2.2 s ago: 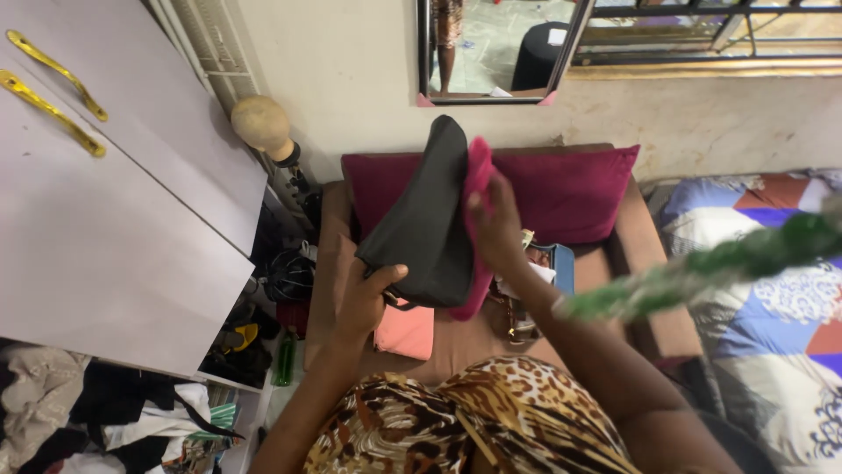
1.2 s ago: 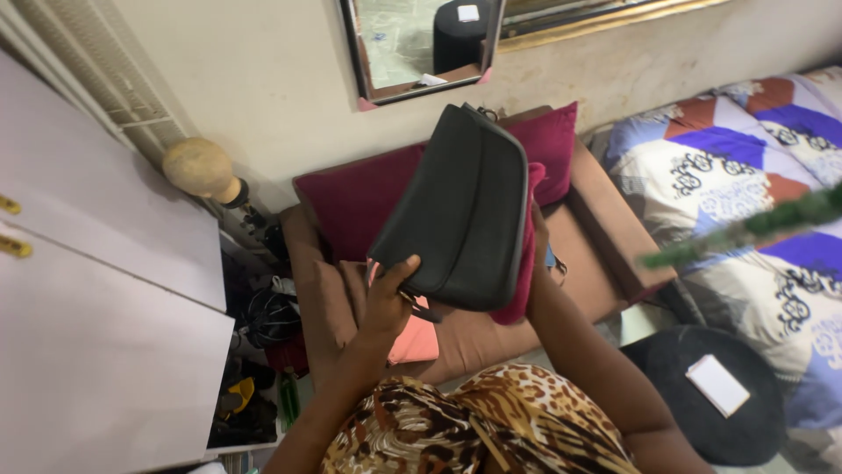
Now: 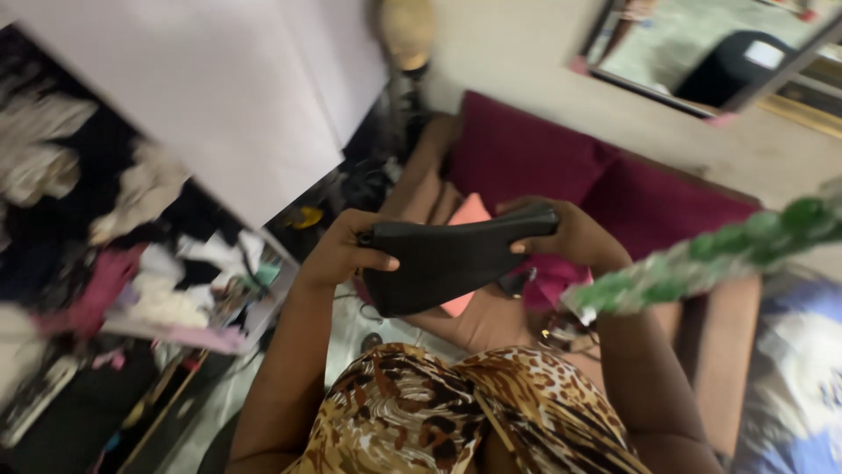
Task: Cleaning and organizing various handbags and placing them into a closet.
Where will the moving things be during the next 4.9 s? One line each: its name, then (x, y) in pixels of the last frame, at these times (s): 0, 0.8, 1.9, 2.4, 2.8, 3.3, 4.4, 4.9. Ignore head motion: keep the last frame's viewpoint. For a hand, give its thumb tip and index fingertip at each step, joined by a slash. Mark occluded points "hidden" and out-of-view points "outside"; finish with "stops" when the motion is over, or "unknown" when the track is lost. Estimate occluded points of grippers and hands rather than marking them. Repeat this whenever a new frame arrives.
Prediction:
black leather handbag: (445, 261) (350, 203) (90, 362) outside hidden hidden hidden hidden
pink cleaning cloth: (553, 282) (457, 262) (294, 289) (167, 255) outside outside (176, 200) (443, 414)
left hand: (391, 268)/(411, 235) (252, 252)/(303, 249) outside/(20, 262) outside outside outside outside unknown
right hand: (516, 252)/(508, 208) (434, 189)/(435, 177) (233, 245)/(218, 245) (55, 168)/(58, 177) outside unknown

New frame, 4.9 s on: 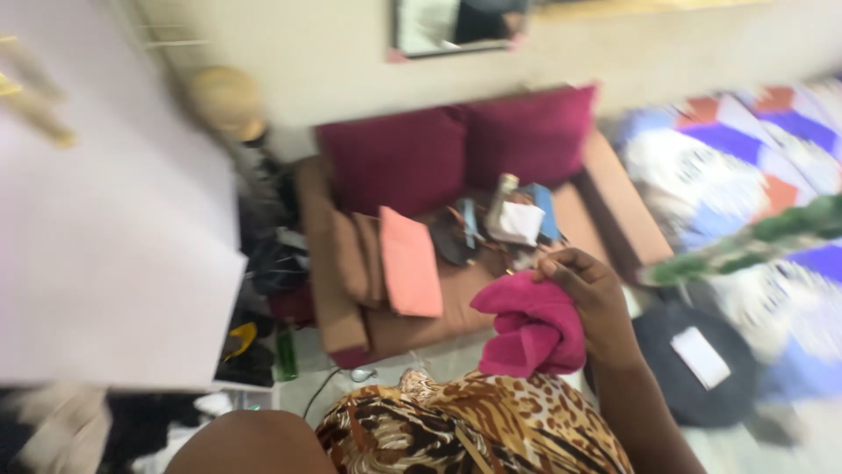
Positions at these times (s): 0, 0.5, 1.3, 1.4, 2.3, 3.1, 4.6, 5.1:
pink cleaning cloth: (533, 324) (643, 338) (690, 237) (676, 238) (583, 221) (597, 235) (610, 147) (621, 193)
red handbag in white dust bag: (521, 221) (521, 221) (521, 221) (521, 221) (544, 234) (550, 255) (495, 240) (539, 253)
right hand: (552, 265)/(545, 266) (679, 289)/(674, 293) (693, 218)/(698, 199) (672, 226)/(674, 207) (572, 206)/(582, 196) (591, 223)/(587, 211) (614, 169)/(610, 146) (606, 188)/(597, 168)

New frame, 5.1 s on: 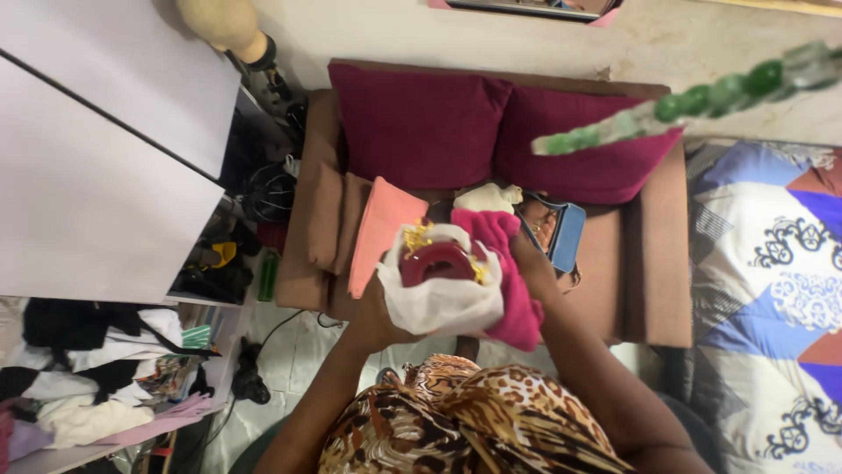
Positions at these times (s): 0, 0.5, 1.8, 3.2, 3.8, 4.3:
pink cleaning cloth: (507, 270) (510, 288) (496, 186) (464, 305) (476, 309) (471, 334)
red handbag in white dust bag: (441, 279) (415, 335) (362, 310) (422, 339) (430, 342) (427, 351)
left hand: (430, 330)/(400, 254) (366, 405)/(374, 296) (382, 386)/(323, 328) (391, 391)/(359, 321) (410, 332)/(409, 320) (411, 350)/(412, 340)
right hand: (490, 258)/(497, 226) (524, 261)/(514, 255) (463, 150)/(461, 142) (431, 301)/(416, 291) (452, 297)/(441, 294) (461, 329)/(425, 320)

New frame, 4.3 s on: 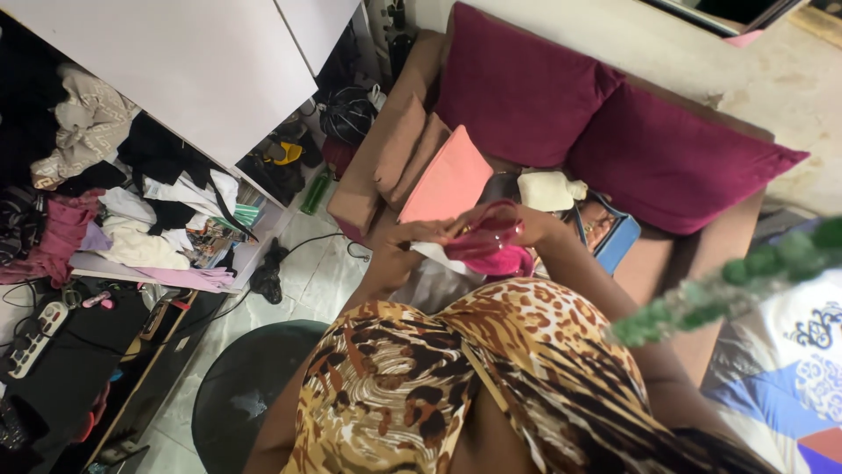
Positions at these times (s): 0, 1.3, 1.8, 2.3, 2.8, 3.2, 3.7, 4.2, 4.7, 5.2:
pink cleaning cloth: (497, 259) (500, 252) (493, 223) (511, 251) (519, 256) (537, 272) (521, 260) (527, 270) (544, 265) (485, 260)
red handbag in white dust bag: (441, 270) (412, 261) (418, 258) (421, 267) (429, 268) (438, 275) (426, 266) (439, 287) (440, 277) (409, 274)
left hand: (437, 250)/(443, 241) (365, 236)/(363, 223) (356, 232)/(365, 226) (377, 238)/(390, 236) (371, 248)/(387, 247) (381, 250)/(398, 245) (361, 249)/(379, 248) (432, 296)/(459, 272) (408, 277)/(435, 269) (328, 296)/(351, 282)
right hand: (492, 249)/(459, 233) (469, 245)/(458, 223) (483, 207)/(489, 198) (467, 219)/(474, 220) (480, 229)/(489, 227) (491, 272)/(502, 269) (483, 234)/(479, 228) (481, 262)/(485, 259) (528, 254)/(509, 236) (465, 236)/(466, 224)

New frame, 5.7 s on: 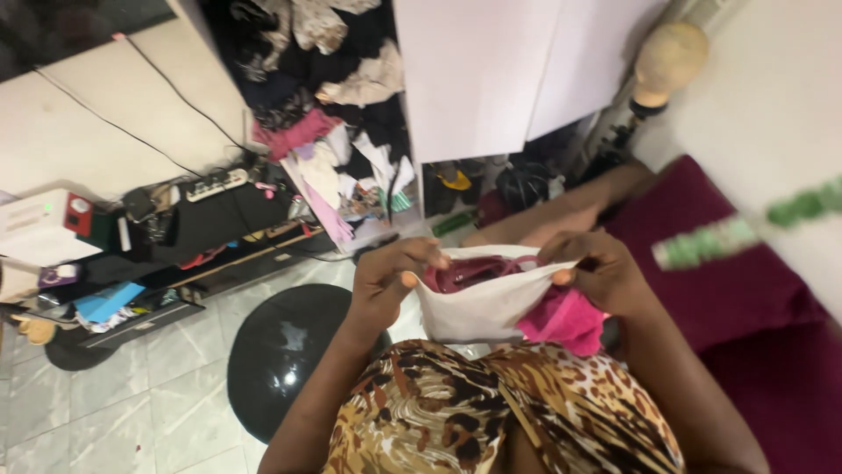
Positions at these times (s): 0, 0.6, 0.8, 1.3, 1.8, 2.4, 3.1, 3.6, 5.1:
pink cleaning cloth: (566, 319) (468, 224) (451, 169) (395, 78) (296, 11) outside outside outside (585, 463)
red handbag in white dust bag: (480, 292) (389, 226) (376, 173) (323, 69) outside outside outside outside hidden
left hand: (414, 278)/(430, 272) (304, 179)/(313, 177) (296, 170)/(321, 155) outside outside outside outside outside (653, 288)/(648, 297)
right hand: (557, 279)/(557, 274) (459, 168)/(467, 164) (449, 110)/(445, 114) (386, 19)/(396, 22) outside outside outside outside outside

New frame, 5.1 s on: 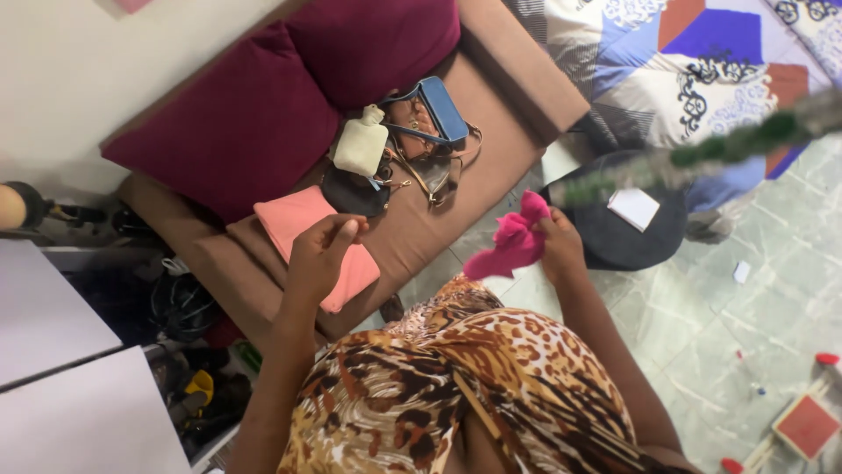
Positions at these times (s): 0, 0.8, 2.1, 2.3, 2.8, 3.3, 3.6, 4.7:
pink cleaning cloth: (510, 242) (459, 156) (425, 125) (439, 125) (472, 158) (469, 119) (425, 41) outside
brown quilted handbag: (416, 128) (416, 128) (410, 102) (420, 110) (431, 145) (368, 135) (343, 122) (344, 98)
left hand: (352, 223)/(361, 221) (424, 145)/(425, 150) (427, 171)/(428, 175) (425, 165)/(427, 168) (441, 141)/(425, 143) (356, 149)/(323, 120) (327, 155)/(300, 119) (321, 154)/(293, 114)
right hand: (538, 221)/(534, 211) (439, 133)/(451, 144) (416, 91)/(414, 101) (438, 91)/(433, 103) (463, 128)/(444, 140) (432, 101)/(427, 96) (426, 25)/outside outside

